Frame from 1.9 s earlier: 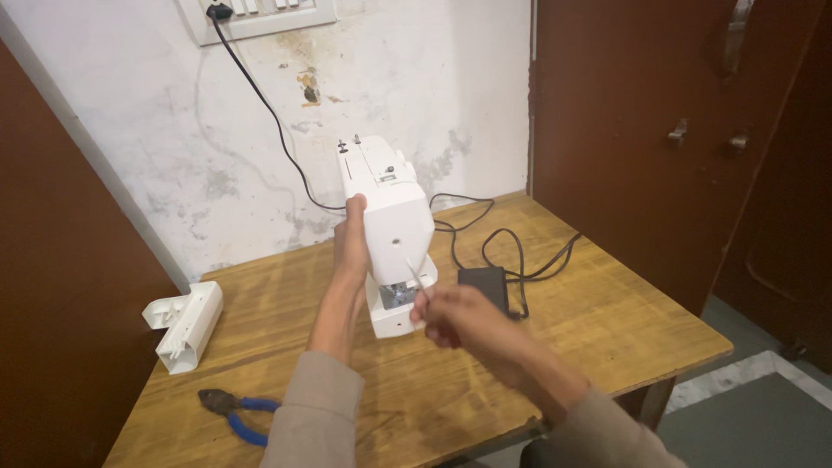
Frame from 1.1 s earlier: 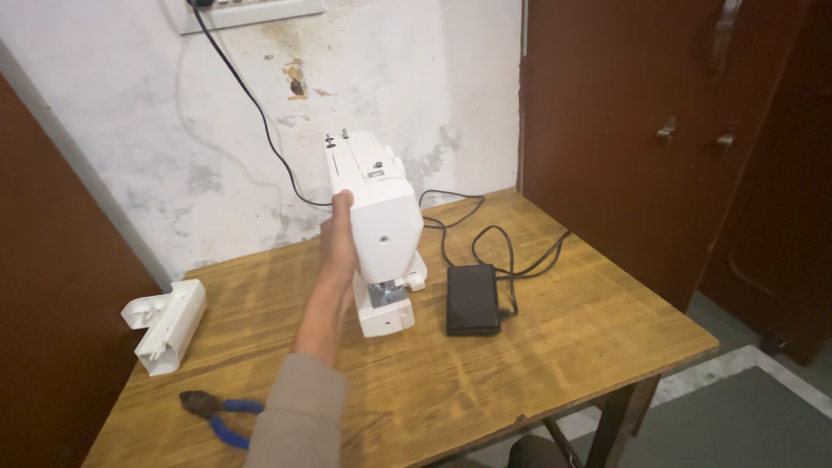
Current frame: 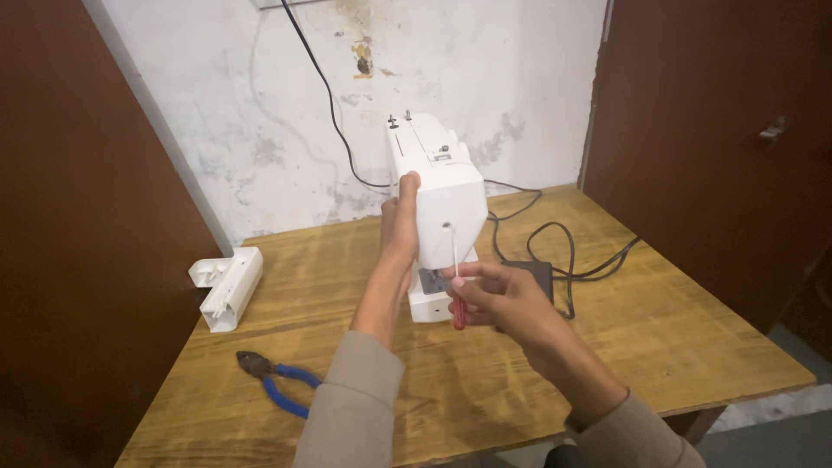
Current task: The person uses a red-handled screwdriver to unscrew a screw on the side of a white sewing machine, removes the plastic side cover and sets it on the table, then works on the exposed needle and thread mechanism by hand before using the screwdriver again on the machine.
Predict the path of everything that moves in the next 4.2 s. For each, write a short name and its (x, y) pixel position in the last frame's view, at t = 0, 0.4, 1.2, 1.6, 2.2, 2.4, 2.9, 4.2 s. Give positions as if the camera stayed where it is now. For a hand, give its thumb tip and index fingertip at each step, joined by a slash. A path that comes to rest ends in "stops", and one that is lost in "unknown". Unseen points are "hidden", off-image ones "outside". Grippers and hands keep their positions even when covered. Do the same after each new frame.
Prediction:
red-handled screwdriver: (458, 289) (456, 281) (467, 272) (467, 272) (468, 272) (468, 277) (469, 272) (455, 276)
right hand: (458, 281)/(448, 276) (459, 267)/(443, 271) (470, 258)/(448, 264) (471, 260)/(450, 267) (473, 257)/(452, 264) (473, 260)/(451, 269) (475, 256)/(453, 265) (457, 262)/(442, 269)

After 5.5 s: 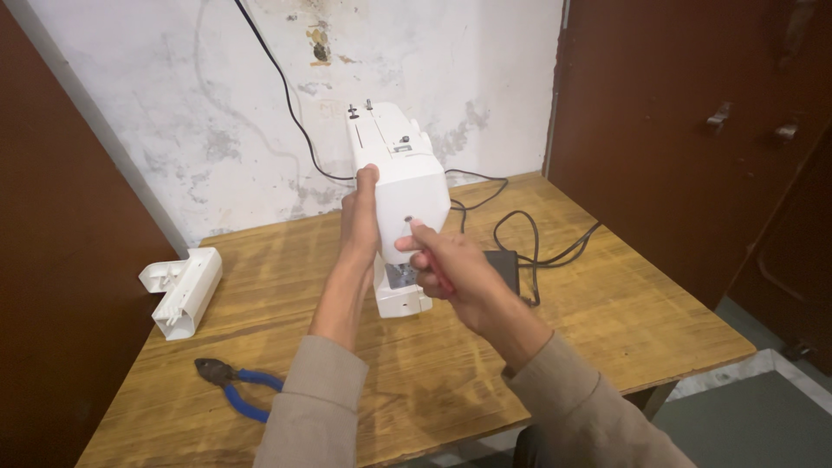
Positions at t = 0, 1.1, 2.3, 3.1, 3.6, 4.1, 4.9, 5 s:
red-handled screwdriver: (434, 264) (439, 271) (466, 224) (473, 237) (471, 274) (452, 285) (437, 279) (436, 280)
left hand: (368, 167)/(396, 191) (370, 168)/(396, 189) (386, 167)/(359, 191) (399, 223)/(357, 189) (429, 272)/(365, 203) (427, 268)/(369, 210) (433, 256)/(368, 209) (414, 242)/(363, 207)
right hand: (414, 227)/(404, 250) (418, 237)/(425, 262) (426, 223)/(434, 217) (466, 228)/(458, 241) (469, 266)/(444, 245) (448, 271)/(428, 255) (437, 272)/(429, 271) (434, 272)/(424, 278)

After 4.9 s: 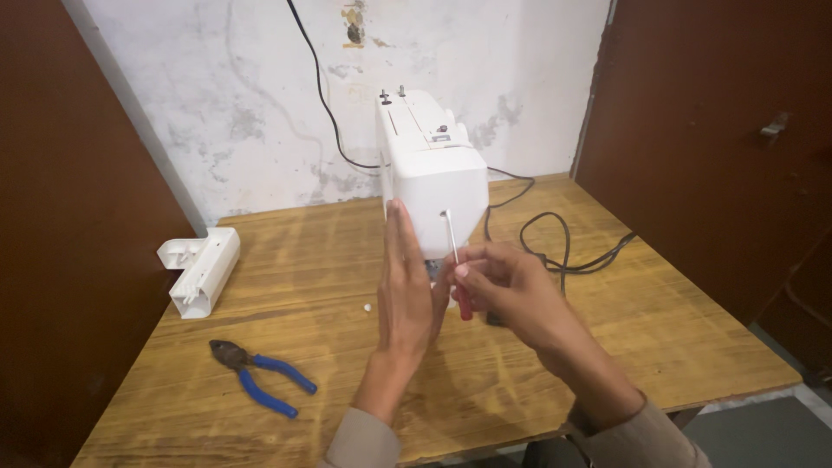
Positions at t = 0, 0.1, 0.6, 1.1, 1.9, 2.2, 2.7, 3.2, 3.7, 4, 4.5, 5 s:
red-handled screwdriver: (460, 278) (460, 280) (462, 275) (466, 262) (464, 262) (454, 261) (487, 256) (487, 257) (506, 221) (496, 225) (498, 229) (496, 263)
left hand: (456, 254)/(395, 201) (438, 238)/(388, 198) (437, 225)/(389, 184) (437, 227)/(387, 185) (438, 225)/(389, 184) (433, 227)/(387, 186) (437, 227)/(388, 186) (435, 229)/(389, 185) (436, 224)/(393, 196) (435, 225)/(393, 193) (434, 229)/(397, 197) (437, 226)/(393, 203)
right hand: (461, 271)/(452, 270) (458, 271)/(446, 276) (465, 261)/(453, 261) (463, 242)/(450, 252) (462, 241)/(423, 245) (455, 236)/(432, 234) (464, 219)/(453, 228) (473, 236)/(439, 232) (473, 211)/(477, 201) (466, 216)/(468, 200) (467, 221)/(472, 192) (496, 242)/(470, 241)

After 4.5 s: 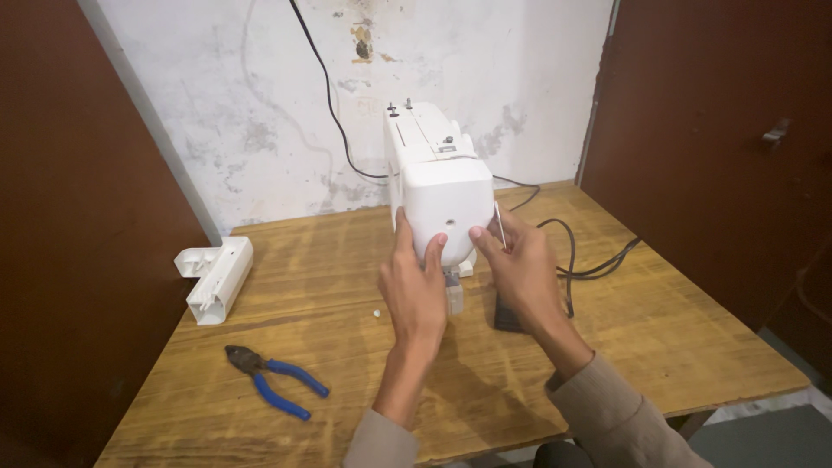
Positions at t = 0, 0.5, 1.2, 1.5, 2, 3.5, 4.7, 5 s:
red-handled screwdriver: (503, 235) (502, 269) (463, 282) (462, 279) (462, 274) (465, 275) (464, 274) (457, 286)
right hand: (473, 228)/(478, 199) (502, 248)/(476, 248) (465, 275)/(452, 276) (469, 268)/(452, 276) (469, 258)/(451, 268) (467, 245)/(439, 242) (464, 274)/(447, 266) (461, 273)/(445, 275)

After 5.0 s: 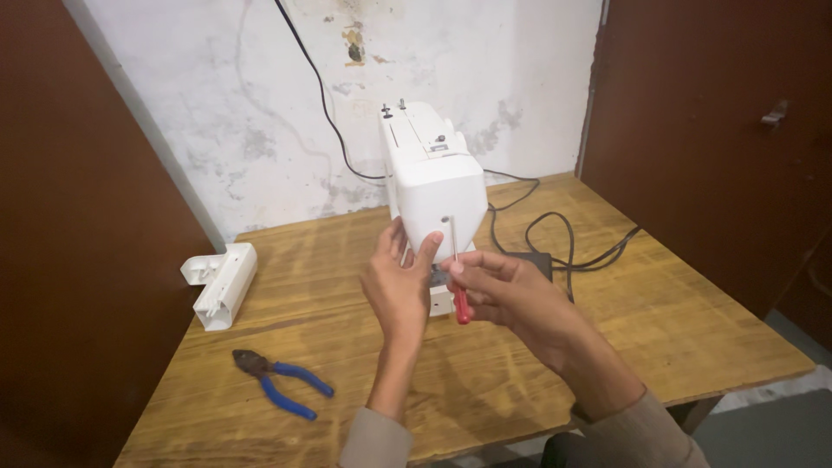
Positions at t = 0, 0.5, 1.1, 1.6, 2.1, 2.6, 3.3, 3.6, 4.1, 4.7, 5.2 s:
red-handled screwdriver: (458, 282) (468, 269) (471, 272) (472, 268) (473, 269) (467, 261) (471, 260) (462, 252) (465, 272) (463, 276) (518, 232)
right hand: (460, 269)/(445, 272) (466, 250)/(447, 267) (470, 251)/(447, 264) (472, 248)/(448, 263) (472, 249)/(450, 263) (469, 247)/(454, 253) (459, 233)/(457, 253) (461, 233)/(449, 250) (465, 257)/(432, 258) (453, 260)/(432, 256) (496, 223)/(496, 213)

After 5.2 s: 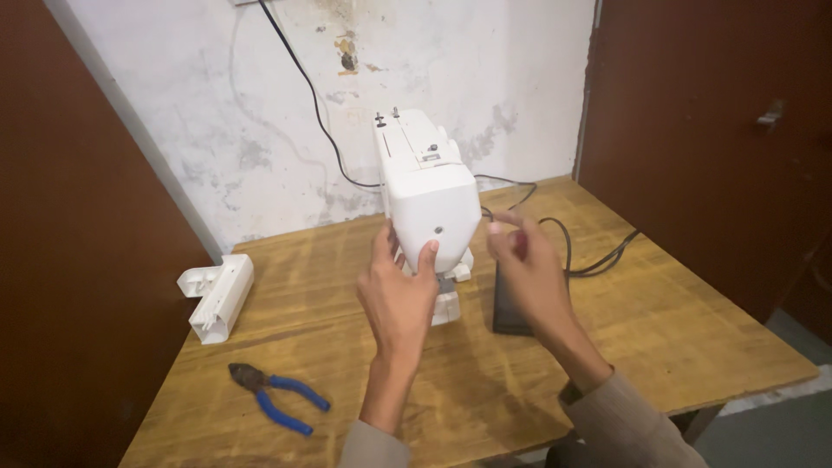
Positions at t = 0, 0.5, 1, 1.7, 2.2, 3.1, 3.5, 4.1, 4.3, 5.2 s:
red-handled screwdriver: (515, 238) (491, 230) (489, 238) (489, 238) (489, 238) (470, 290) (467, 289) (469, 288) (470, 287) (470, 279)
left hand: (433, 242)/(393, 216) (448, 241)/(382, 211) (436, 254)/(439, 227) (443, 236)/(434, 240) (452, 247)/(420, 203) (455, 267)/(408, 194) stops
right hand: (492, 230)/(492, 219) (461, 232)/(478, 211) (459, 233)/(475, 206) (458, 234)/(472, 207) (458, 233)/(472, 209) (469, 285)/(457, 278) (472, 280)/(454, 290) (472, 277)/(454, 290) (471, 276)/(454, 287) (469, 264)/(456, 271)

